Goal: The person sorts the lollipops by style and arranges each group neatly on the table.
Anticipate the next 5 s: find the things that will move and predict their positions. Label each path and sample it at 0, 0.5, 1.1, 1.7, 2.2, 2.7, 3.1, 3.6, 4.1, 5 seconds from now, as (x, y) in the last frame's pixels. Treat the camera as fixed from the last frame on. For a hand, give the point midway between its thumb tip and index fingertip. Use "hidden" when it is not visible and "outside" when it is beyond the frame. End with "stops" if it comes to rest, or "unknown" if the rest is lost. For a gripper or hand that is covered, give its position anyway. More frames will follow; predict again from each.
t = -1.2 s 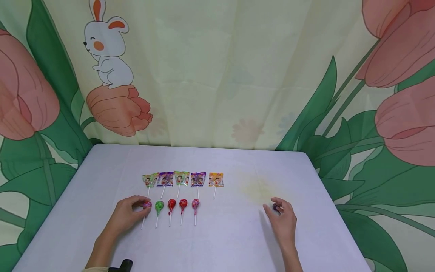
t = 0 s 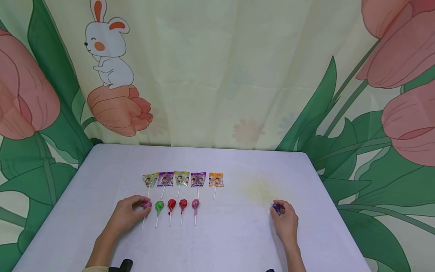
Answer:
dark purple round lollipop: (277, 208) (275, 208) (268, 207) (256, 205) (248, 205) (238, 204) (229, 204) (221, 203) (212, 203) hidden
right hand: (277, 206) (275, 206) (267, 206) (256, 205) (247, 205) (237, 204) (228, 204) (219, 204) (211, 203) unknown

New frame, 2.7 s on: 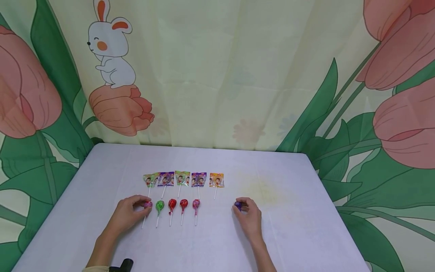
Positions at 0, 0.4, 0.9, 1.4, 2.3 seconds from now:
dark purple round lollipop: (239, 205) (230, 204) (221, 203) (213, 203) hidden
right hand: (237, 205) (229, 204) (220, 204) (212, 203) unknown

